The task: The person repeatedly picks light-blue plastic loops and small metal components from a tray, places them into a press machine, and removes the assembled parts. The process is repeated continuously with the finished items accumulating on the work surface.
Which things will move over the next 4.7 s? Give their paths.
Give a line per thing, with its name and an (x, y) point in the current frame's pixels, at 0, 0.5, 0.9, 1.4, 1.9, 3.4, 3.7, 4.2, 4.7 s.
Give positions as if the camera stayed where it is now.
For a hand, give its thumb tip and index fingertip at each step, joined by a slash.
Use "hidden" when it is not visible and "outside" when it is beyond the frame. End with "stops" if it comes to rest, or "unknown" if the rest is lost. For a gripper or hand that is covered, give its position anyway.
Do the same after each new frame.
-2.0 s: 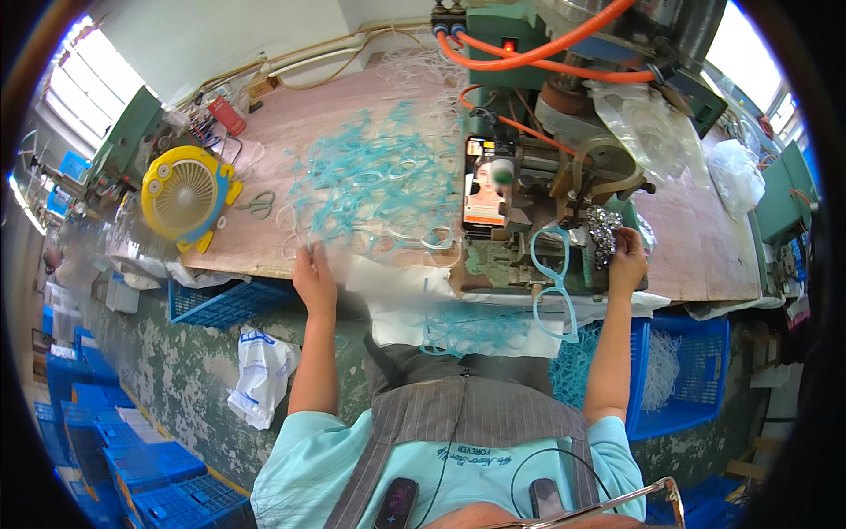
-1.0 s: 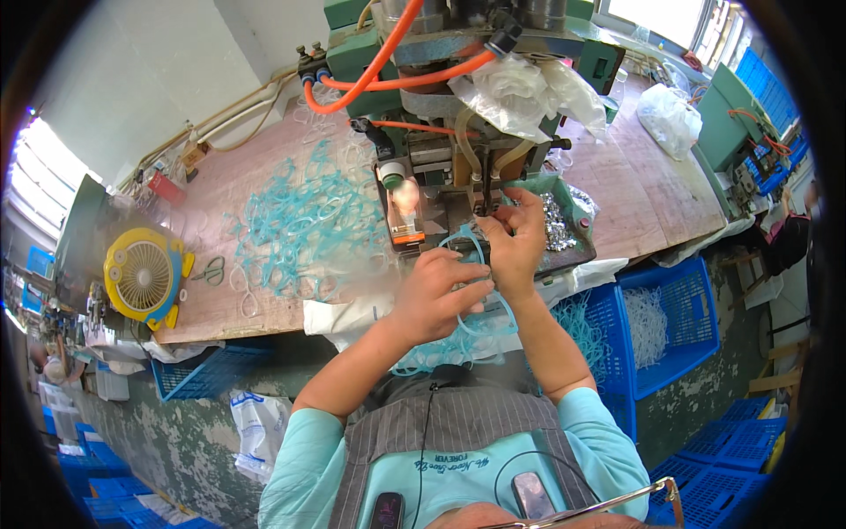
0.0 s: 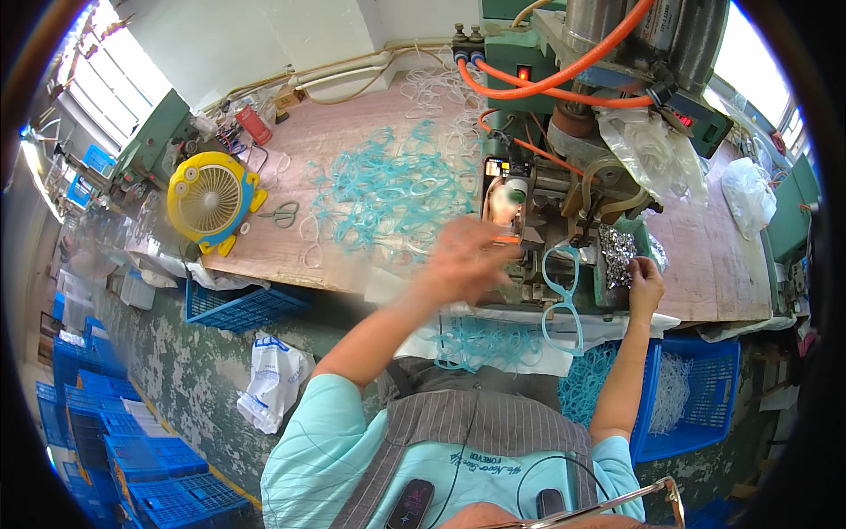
light-blue plastic eyeglass frame: hidden hidden (357, 202) (442, 218) (558, 295) (558, 298) (558, 298) hidden hidden
light-blue plastic eyeglass frame: hidden hidden hidden hidden hidden (352, 207) (497, 264) (545, 300) (542, 297)
left hand: (492, 267)/(502, 248) (326, 208)/(324, 205) (350, 199)/(352, 192) (446, 210)/(450, 195) (560, 321)/(572, 303) (358, 207)/(359, 215) (499, 259)/(495, 239) (555, 324)/(569, 307) (555, 264)/(575, 282)
right hand: (633, 260)/(634, 260) (640, 264)/(642, 261) (633, 261)/(634, 254) (577, 250)/(594, 235) (598, 242)/(616, 227) (628, 258)/(629, 253) (593, 254)/(603, 240) (572, 239)/(600, 222) (628, 245)/(637, 237)

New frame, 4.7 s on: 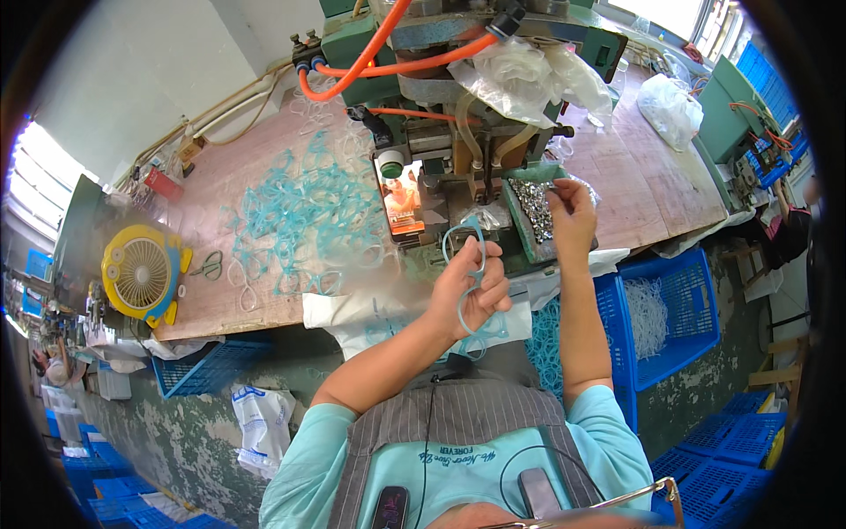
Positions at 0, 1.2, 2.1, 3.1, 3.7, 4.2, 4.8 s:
light-blue plastic eyeglass frame: (468, 274) (488, 271) (488, 271) hidden hidden hidden hidden
light-blue plastic eyeglass frame: hidden hidden (479, 259) (399, 178) (479, 268) stops
left hand: (468, 239)/(494, 250) (308, 292)/(318, 287) (484, 283)/(493, 258) (401, 193)/(409, 180) (492, 290)/(496, 271) (351, 196)/(338, 189) (275, 206)/(281, 209)
right hand: (547, 194)/(555, 184) (562, 205)/(564, 202) (500, 217)/(502, 208) (479, 208)/(503, 173) (530, 207)/(531, 192) (546, 189)/(546, 187) (553, 193)/(551, 188)

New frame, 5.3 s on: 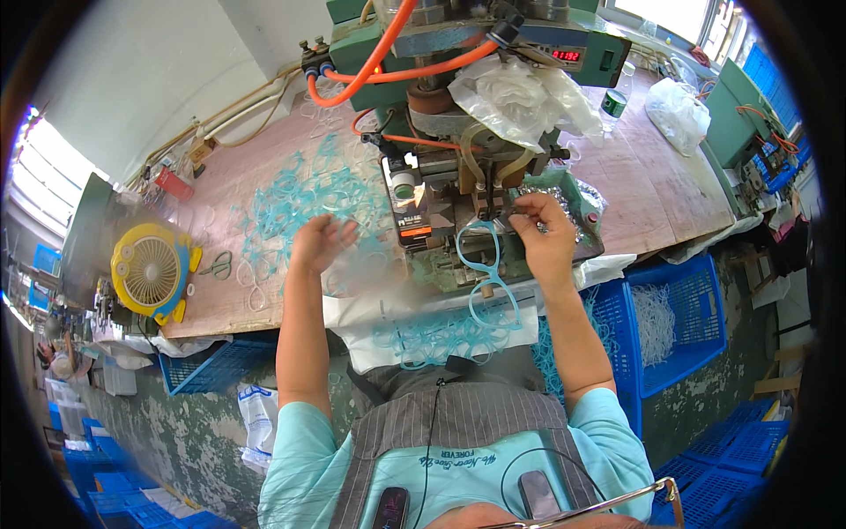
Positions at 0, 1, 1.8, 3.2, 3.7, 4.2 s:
light-blue plastic eyeglass frame: (330, 227) (487, 270) (489, 271) hidden hidden hidden
left hand: (324, 213)/(331, 214) (487, 288)/(496, 274) (361, 274)/(370, 275) (494, 305)/(500, 281) (496, 299)/(503, 278) (390, 240)/(389, 225)
right hand: (513, 218)/(518, 202) (559, 210)/(565, 202) (565, 212)/(566, 209) (483, 214)/(510, 186) (573, 228)/(583, 220) (568, 211)/(569, 207)

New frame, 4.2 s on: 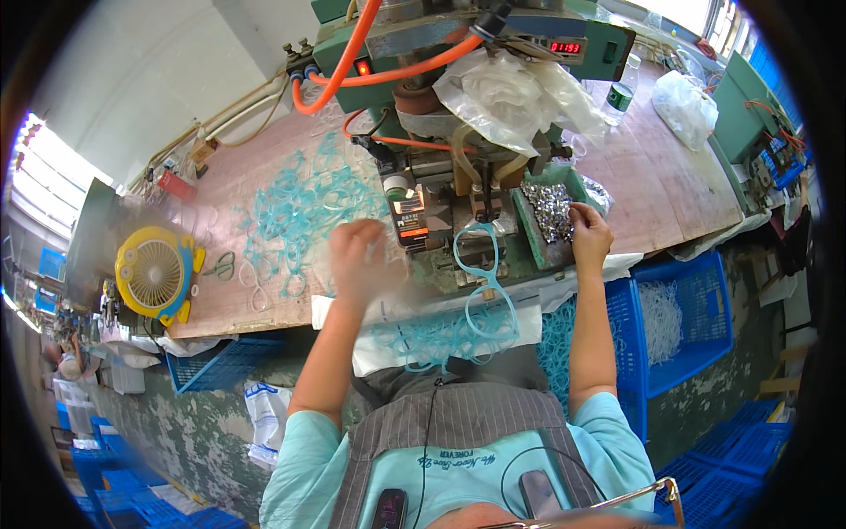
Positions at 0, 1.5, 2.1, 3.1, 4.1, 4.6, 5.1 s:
light-blue plastic eyeglass frame: hidden hidden hidden hidden (402, 247) (488, 273) (488, 278)
left hand: (388, 241)/(387, 227) (485, 305)/(492, 283) (490, 300)/(499, 284) (314, 229)/(309, 225) (395, 233)/(390, 222) (503, 304)/(504, 278) (476, 300)/(469, 266)
right hand: (573, 209)/(574, 205) (485, 215)/(508, 189) (556, 214)/(564, 203) (566, 209)/(566, 206) (487, 213)/(508, 191) (564, 198)/(571, 189) (563, 210)/(566, 209)

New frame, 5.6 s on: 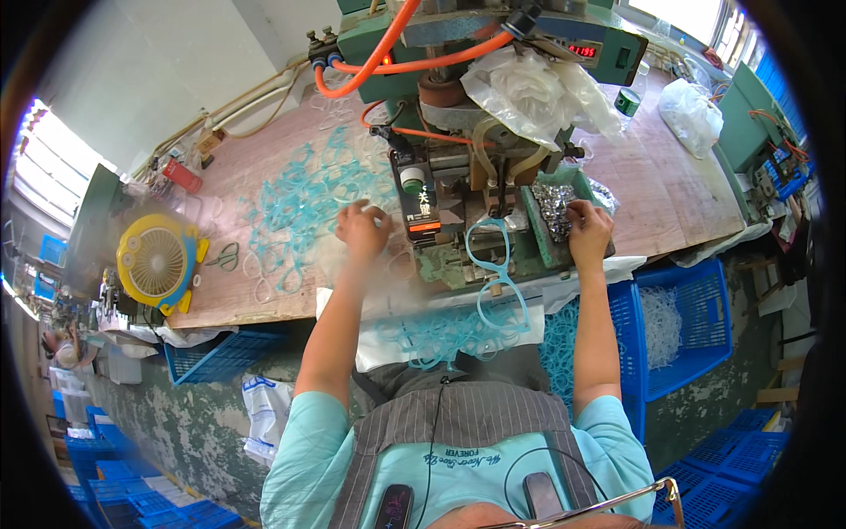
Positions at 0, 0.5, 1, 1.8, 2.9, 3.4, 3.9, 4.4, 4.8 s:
light-blue plastic eyeglass frame: hidden (332, 223) (490, 263) (498, 271) (500, 275) (500, 275) hidden hidden hidden
light-blue plastic eyeglass frame: hidden hidden hidden hidden (338, 214) (484, 259) (491, 272) (500, 272) (497, 277)
left hand: (383, 218)/(380, 215) (318, 211)/(318, 214) (502, 291)/(503, 261) (503, 297)/(511, 274) (339, 219)/(336, 228) (500, 286)/(499, 258) (502, 309)/(508, 282) (505, 300)/(510, 277) (466, 294)/(465, 245)
right hand: (571, 211)/(572, 207) (566, 206)/(566, 202) (507, 219)/(522, 196) (554, 209)/(562, 199) (574, 207)/(570, 200) (518, 219)/(533, 197) (494, 208)/(522, 180) (573, 216)/(579, 207) (556, 221)/(563, 213)

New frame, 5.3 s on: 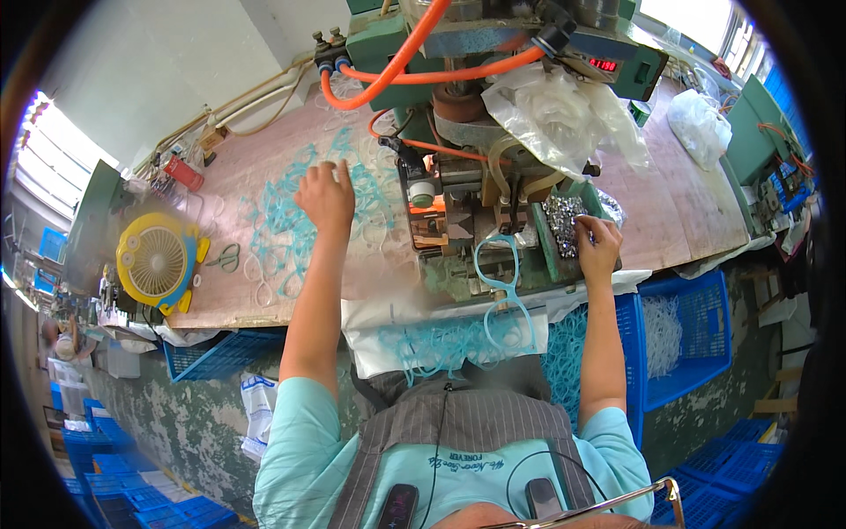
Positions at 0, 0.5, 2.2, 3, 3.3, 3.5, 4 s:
light-blue plastic eyeglass frame: hidden (342, 193) (504, 290) (504, 290) (504, 290) (504, 290) hidden
light-blue plastic eyeglass frame: hidden hidden hidden (339, 195) (445, 259) (501, 273) (506, 286)
left hand: (346, 166)/(333, 163) (348, 199)/(343, 206) (392, 207)/(399, 192) (334, 188)/(338, 189) (434, 259)/(437, 249) (493, 287)/(508, 279) (497, 311)/(518, 297)
right hand: (578, 225)/(578, 221) (570, 223)/(571, 217) (580, 221)/(582, 219) (580, 224)/(578, 217) (548, 223)/(547, 216) (521, 233)/(534, 214) (514, 224)/(536, 203)

